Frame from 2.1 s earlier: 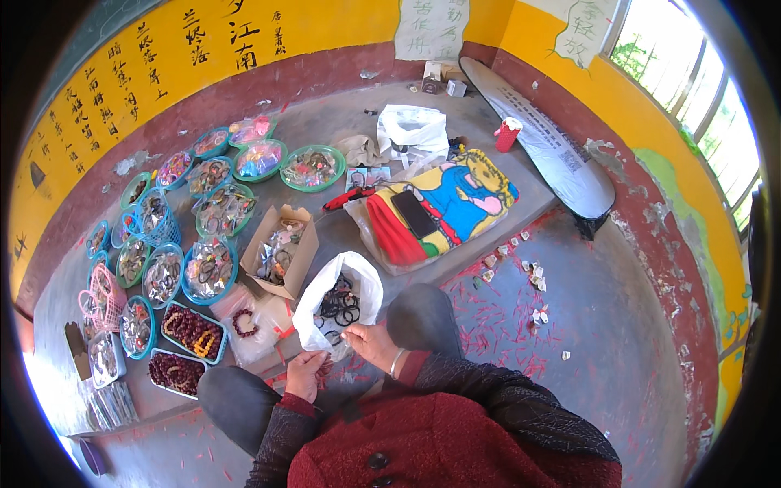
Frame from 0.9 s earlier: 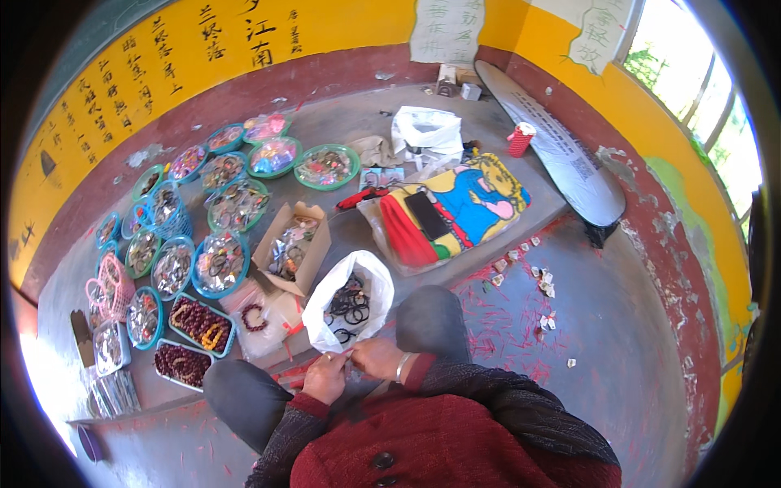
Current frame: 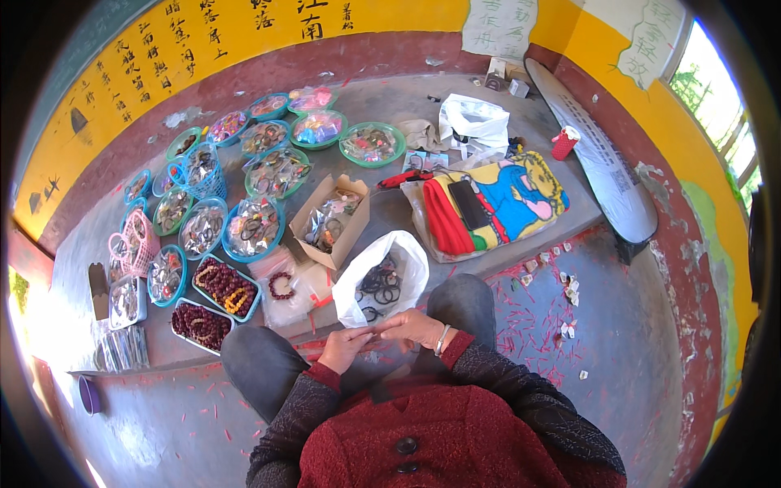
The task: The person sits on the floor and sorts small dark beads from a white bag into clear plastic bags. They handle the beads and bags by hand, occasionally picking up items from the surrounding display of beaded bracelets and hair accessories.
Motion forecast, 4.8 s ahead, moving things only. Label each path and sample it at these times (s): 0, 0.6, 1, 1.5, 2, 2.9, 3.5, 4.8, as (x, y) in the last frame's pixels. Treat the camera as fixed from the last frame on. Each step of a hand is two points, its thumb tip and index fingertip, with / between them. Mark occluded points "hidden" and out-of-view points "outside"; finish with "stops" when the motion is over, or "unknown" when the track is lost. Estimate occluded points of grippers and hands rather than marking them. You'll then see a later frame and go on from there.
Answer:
small clear plastic bag: (376, 345) (377, 340) (371, 336) (364, 339) (364, 329) (362, 322) (372, 334) (376, 341)
dark elastic hair tie: hidden hidden hidden hidden hidden (371, 288) (366, 317) (374, 335)
left hand: (368, 336)/(374, 329) (365, 332)/(372, 326) (367, 333)/(364, 319) (359, 331)/(362, 326) (348, 325)/(350, 322) (345, 324)/(350, 320) (363, 334)/(362, 337) (371, 335)/(380, 330)
right hand: (383, 334)/(377, 334) (384, 332)/(375, 329) (386, 326)/(376, 317) (371, 347)/(347, 331) (393, 287)/(390, 288) (377, 296)/(380, 294) (373, 320)/(372, 311) (383, 335)/(373, 327)

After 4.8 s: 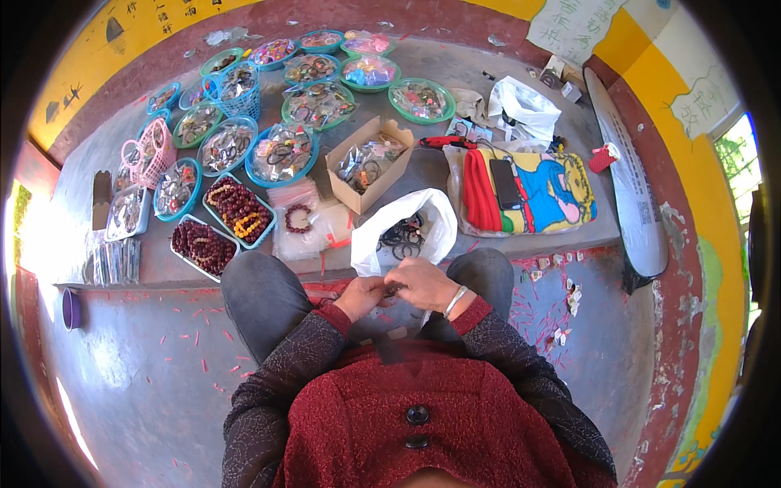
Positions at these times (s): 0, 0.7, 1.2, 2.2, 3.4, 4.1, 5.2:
small clear plastic bag: (389, 296) (392, 295) (389, 299) (393, 285) (388, 287) (387, 285) (384, 280)
left hand: (385, 289)/(394, 286) (384, 286)/(395, 278) (384, 282)/(394, 279) (376, 276)/(390, 269) (373, 272)/(388, 267) (382, 275)/(390, 266) (365, 265)/(374, 264)
right hand: (399, 291)/(391, 281) (409, 279)/(408, 278) (398, 287)/(399, 283) (412, 272)/(403, 263) (403, 277)/(398, 265) (400, 275)/(397, 270) (400, 272)/(397, 274)

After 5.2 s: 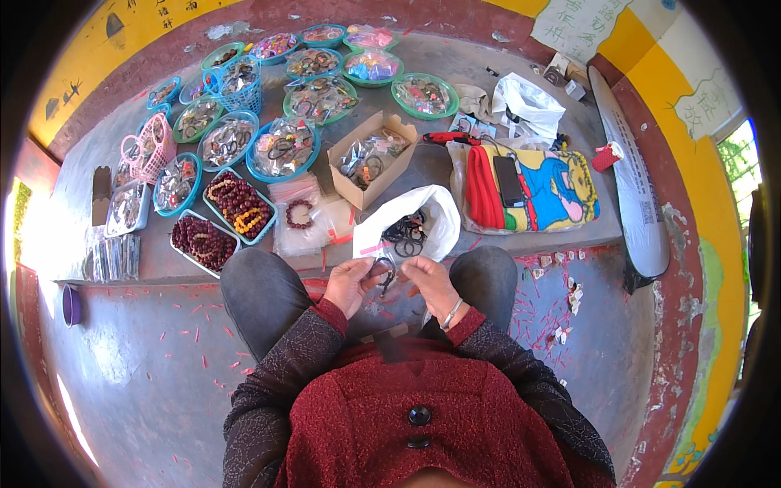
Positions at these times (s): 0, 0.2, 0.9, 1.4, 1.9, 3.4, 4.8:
left hand: (368, 262)/(376, 261) (367, 260)/(376, 258) (380, 267)/(388, 264) (379, 268)/(386, 265) (381, 271)/(388, 265) (375, 267)/(384, 264) (389, 284)/(392, 277)
right hand: (403, 269)/(400, 271) (400, 275)/(397, 277) (405, 267)/(400, 267) (403, 268)/(399, 268) (403, 270)/(399, 269) (411, 262)/(411, 259) (397, 275)/(400, 277)

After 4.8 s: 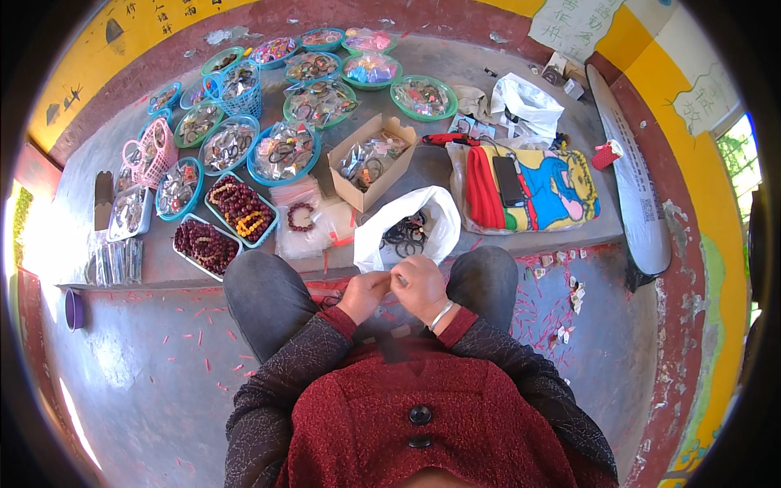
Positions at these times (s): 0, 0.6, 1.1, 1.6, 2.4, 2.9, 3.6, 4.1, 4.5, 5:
small clear plastic bag: (388, 293) (392, 287) (392, 286) (394, 285) (404, 297) (407, 304) (409, 303) (401, 297) (405, 301) (386, 287)
dark elastic hair tie: hidden (390, 286) (391, 286) (394, 284) (405, 298) (408, 306) (410, 304) (401, 297) (405, 302) (385, 286)
left hand: (390, 285)/(393, 278) (386, 278)/(393, 276) (376, 268)/(386, 267) (373, 264)/(384, 263) (386, 279)/(397, 275) (393, 287)/(401, 285) (390, 287)/(403, 279) (388, 279)/(395, 280) (397, 286)/(404, 285) (366, 272)/(374, 272)
right hand: (398, 276)/(400, 277) (401, 268)/(402, 267) (426, 255)/(424, 255) (558, 310)/(561, 308) (414, 283)/(411, 280) (415, 287)/(411, 283) (423, 288)/(412, 284) (426, 276)/(419, 264) (409, 286)/(409, 285) (450, 263)/(449, 265)

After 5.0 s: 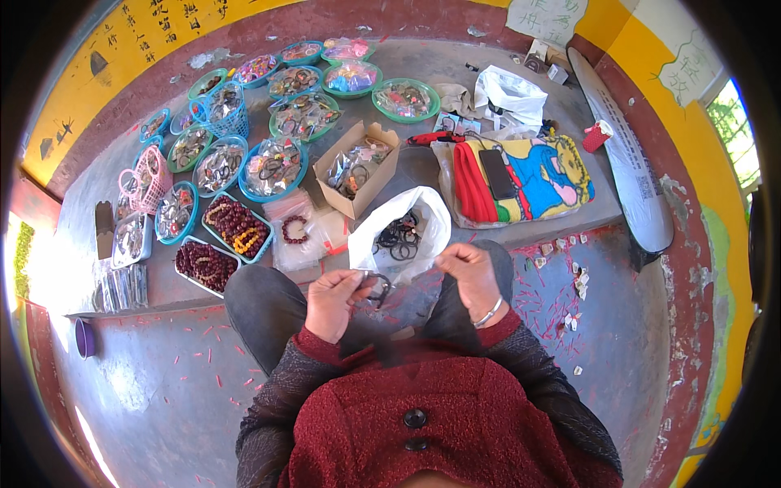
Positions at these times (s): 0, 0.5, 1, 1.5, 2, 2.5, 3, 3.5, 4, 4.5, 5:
small clear plastic bag: (377, 289) (399, 299) (397, 292) (398, 294) (383, 282) (391, 288) (389, 292) (387, 281) (393, 280) (376, 267) (360, 153)
dark elastic hair tie: (376, 289) (400, 299) (395, 291) (398, 294) (383, 282) (390, 288) (389, 288) (387, 278) (394, 280) (373, 265) (361, 149)
left hand: (356, 276)/(364, 276) (386, 284)/(394, 284) (382, 282)/(388, 279) (389, 286)/(397, 282) (370, 277)/(374, 280) (374, 280)/(383, 285) (366, 284)/(378, 287) (378, 300)/(385, 298) (374, 300)/(378, 293) (358, 285)/(361, 282) (344, 168)/(344, 162)
right hand: (437, 261)/(437, 263) (407, 282)/(407, 284) (407, 278)/(408, 282) (404, 277)/(407, 282) (390, 268)/(391, 269) (405, 272)/(404, 276) (404, 268)/(402, 274) (406, 265)/(402, 268) (410, 267)/(407, 267) (415, 271)/(408, 274) (402, 280)/(397, 284)

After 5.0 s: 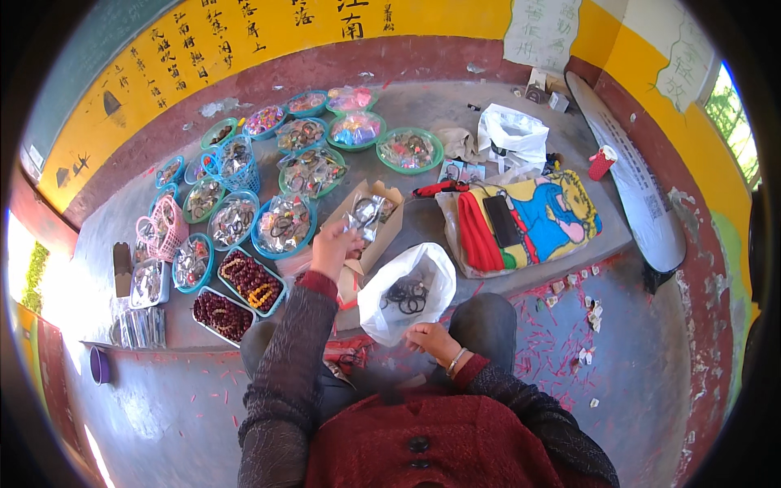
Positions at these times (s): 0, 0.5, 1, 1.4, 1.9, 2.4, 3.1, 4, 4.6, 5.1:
small clear plastic bag: hidden hidden hidden hidden (324, 301) (325, 299) (333, 296) (406, 330) (398, 348) (398, 349)
left hand: (349, 231)/(349, 224) (331, 296)/(337, 295) (322, 311)/(322, 313) (319, 316)/(318, 318) (323, 302)/(323, 299) (329, 295)/(329, 294) (321, 292)/(321, 292) (388, 344)/(389, 335) (390, 346)/(394, 345) (386, 339)/(392, 340)
right hand: (409, 335)/(404, 338) (406, 337)/(401, 342) (421, 337)/(414, 340) (416, 341)/(412, 345) (415, 343)/(410, 347) (413, 344)/(410, 348) (417, 341)/(415, 347) (428, 319)/(422, 321) (409, 345)/(406, 341) (409, 344)/(407, 343)

